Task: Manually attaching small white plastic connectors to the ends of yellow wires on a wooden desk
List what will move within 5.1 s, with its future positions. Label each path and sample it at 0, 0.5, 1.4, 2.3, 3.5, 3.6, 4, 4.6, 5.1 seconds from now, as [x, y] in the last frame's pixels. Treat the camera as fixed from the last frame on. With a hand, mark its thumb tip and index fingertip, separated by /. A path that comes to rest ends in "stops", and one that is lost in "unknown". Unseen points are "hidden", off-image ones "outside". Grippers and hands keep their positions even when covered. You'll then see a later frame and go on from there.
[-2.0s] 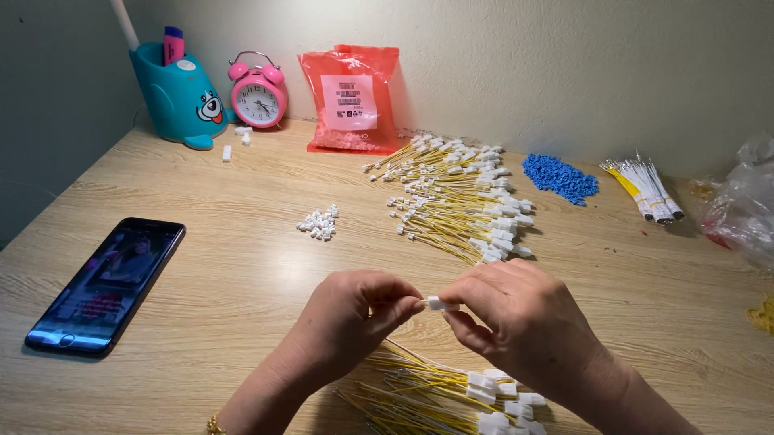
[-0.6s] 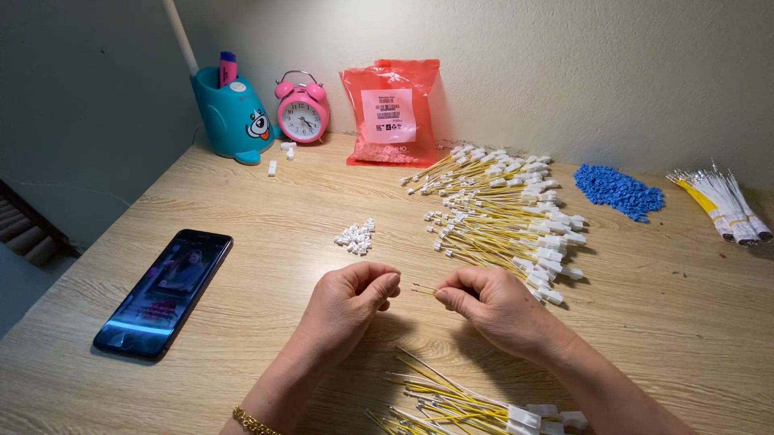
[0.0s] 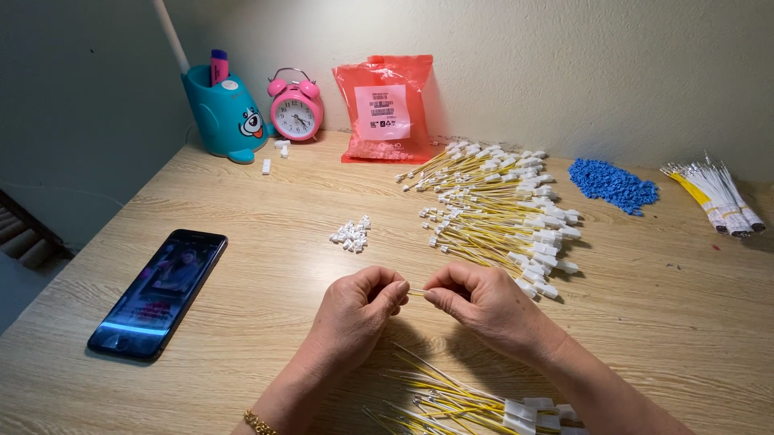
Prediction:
left hand: [404, 286]/[405, 299] [403, 291]/[409, 284] [405, 291]/[409, 290] [411, 285]/[415, 296] [415, 291]/[416, 300] [414, 288]/[413, 297] [416, 286]/[419, 298] [334, 268]/[359, 251] [357, 267]/[359, 277]

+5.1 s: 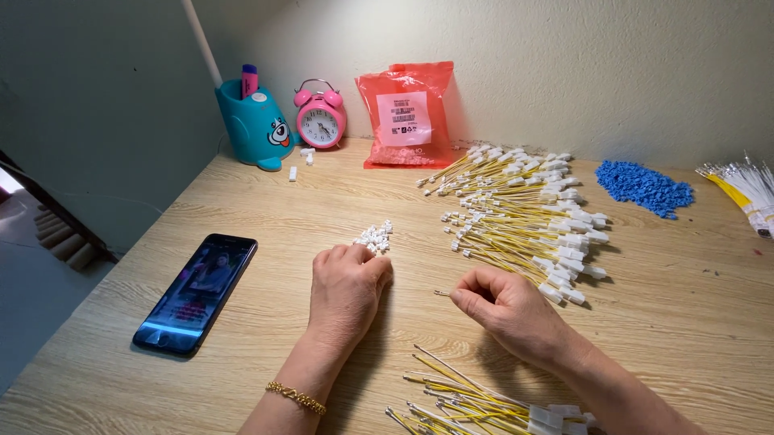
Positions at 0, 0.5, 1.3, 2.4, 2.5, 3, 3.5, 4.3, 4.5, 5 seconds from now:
yellow and white wire pair with plug: [445, 294] [449, 291] [454, 295] [466, 269] [481, 283] [469, 271] stops
yellow and white wire pair with plug: hidden hidden hidden hidden hidden [480, 382] [486, 332] [473, 317] [444, 314] [444, 302]
small white plastic connector: hidden [434, 287] [437, 294] [448, 260] stops
left hand: [381, 270]/[382, 280] [432, 281]/[435, 286] [432, 287]/[439, 286] [420, 280]/[423, 258] [417, 277]/[415, 252] [445, 303]/[455, 287] [498, 349]/[489, 310] [422, 309]/[422, 320] [435, 313]/[430, 325] [414, 282]/[421, 291]
right hand: [453, 294]/[460, 306] [458, 292]/[462, 306] [457, 295]/[465, 310] [472, 273]/[464, 268] [493, 274]/[482, 247] [533, 408]/[536, 403] [515, 358]/[516, 338] [513, 339]/[514, 317] [448, 322]/[446, 305] [453, 304]/[459, 322]

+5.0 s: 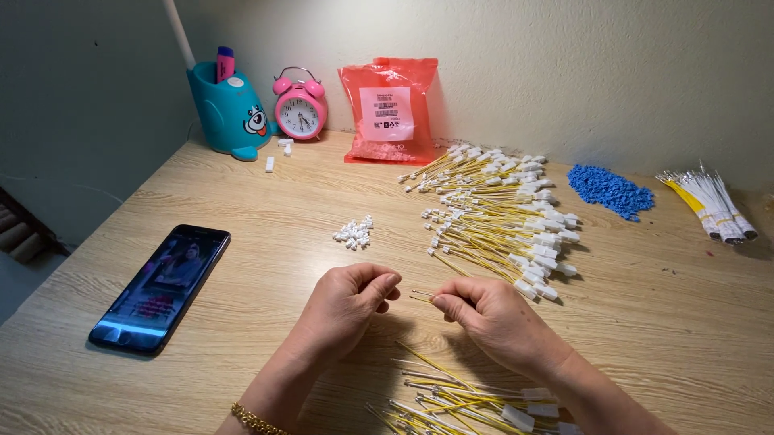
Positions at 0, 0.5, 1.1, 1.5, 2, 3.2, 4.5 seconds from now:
yellow and white wire pair with plug: [426, 297] [431, 299] [440, 291] [436, 295] [440, 296] [438, 299] [455, 297]
left hand: [396, 278]/[402, 287] [412, 292]/[414, 299] [415, 299]/[419, 291] [416, 296]/[419, 302] [417, 294]/[420, 302] [350, 269]/[352, 255] [415, 288]/[422, 288]
right hand: [434, 299]/[440, 318] [434, 304]/[423, 305] [439, 292]/[439, 302] [434, 302]/[435, 308] [434, 300]/[437, 311] stops

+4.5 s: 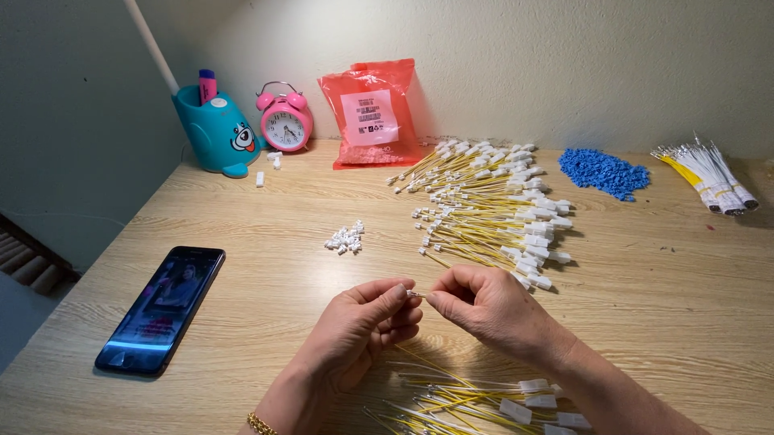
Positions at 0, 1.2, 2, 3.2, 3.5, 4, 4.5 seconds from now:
yellow and white wire pair with plug: hidden hidden [476, 380] [450, 320] [452, 310] [438, 310] [397, 296]
small white plastic connector: [410, 294] [419, 303] [426, 257] stops
left hand: [404, 287]/[412, 287] [415, 293]/[419, 298] [420, 302]/[429, 288] [432, 323]/[431, 337] [407, 321]/[412, 329] [392, 303]/[384, 321] [395, 293]/[392, 308]
right hand: [429, 299]/[434, 309] [428, 301]/[432, 311] [529, 401]/[524, 383] [471, 327]/[443, 289] [497, 311]/[477, 272] [486, 322]/[464, 290] [402, 303]/[396, 303]

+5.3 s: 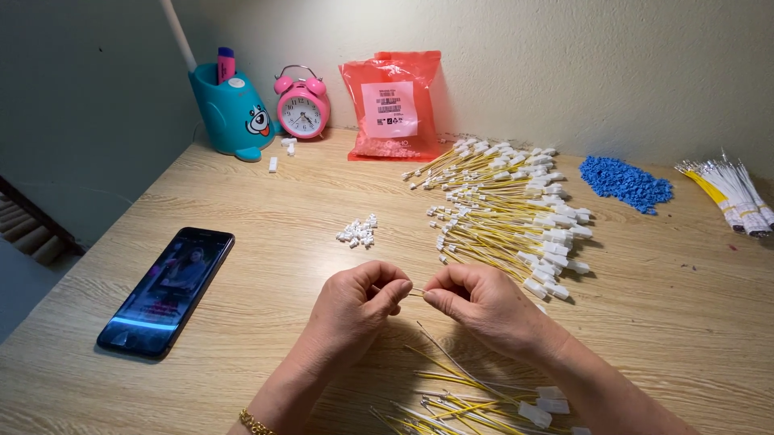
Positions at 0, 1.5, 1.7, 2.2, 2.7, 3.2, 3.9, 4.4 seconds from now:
yellow and white wire pair with plug: [417, 292] [426, 288] [425, 290] [428, 283] [431, 280] [428, 287] [434, 292] [435, 293]
left hand: [407, 287]/[408, 293] [414, 286]/[419, 285] [414, 287]/[415, 294] [405, 274]/[409, 274] [353, 247]/[352, 246] [353, 266]/[349, 255] [418, 288]/[420, 288] [423, 293]/[424, 293]
right hand: [428, 296]/[428, 303] [435, 291]/[436, 299] [433, 293]/[436, 302] [436, 286]/[439, 298] [441, 285]/[445, 295] [437, 291]/[441, 302] [442, 295]/[452, 307] [442, 295]/[450, 306]

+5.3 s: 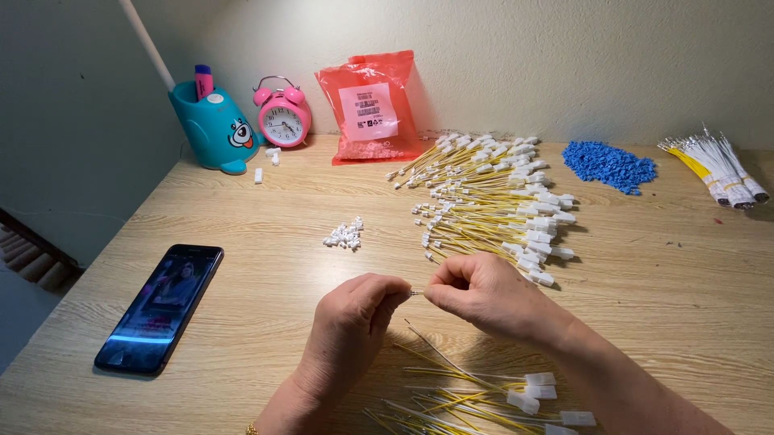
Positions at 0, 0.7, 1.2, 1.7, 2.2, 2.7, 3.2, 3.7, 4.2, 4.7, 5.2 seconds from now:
yellow and white wire pair with plug: [420, 292] [420, 293] [415, 291] [412, 289] [412, 289] [413, 292] [460, 291] stops
yellow and white wire pair with plug: hidden hidden hidden hidden hidden hidden [462, 373] [459, 373] [465, 352] [449, 320] [445, 296]
small white plastic connector: [410, 292] [408, 293] [405, 291] [405, 289] [406, 290] [406, 289] [426, 261] stops
left hand: [398, 292]/[402, 295] [405, 294]/[400, 284] [406, 295]/[400, 283] [401, 284]/[405, 293] [403, 288]/[407, 298] [402, 288]/[404, 297] [403, 287]/[407, 275] [413, 303]/[418, 293] [462, 350]/[454, 314] [405, 316]/[400, 335] [394, 300]/[392, 307]
right hand: [429, 294]/[437, 305] [423, 294]/[437, 307] [421, 292]/[432, 303] [418, 290]/[421, 299] [417, 290]/[422, 301] [411, 291]/[416, 298] [486, 320]/[485, 307] [507, 397]/[518, 393] [487, 358]/[499, 365] [495, 333]/[494, 326] [499, 297]/[495, 287]

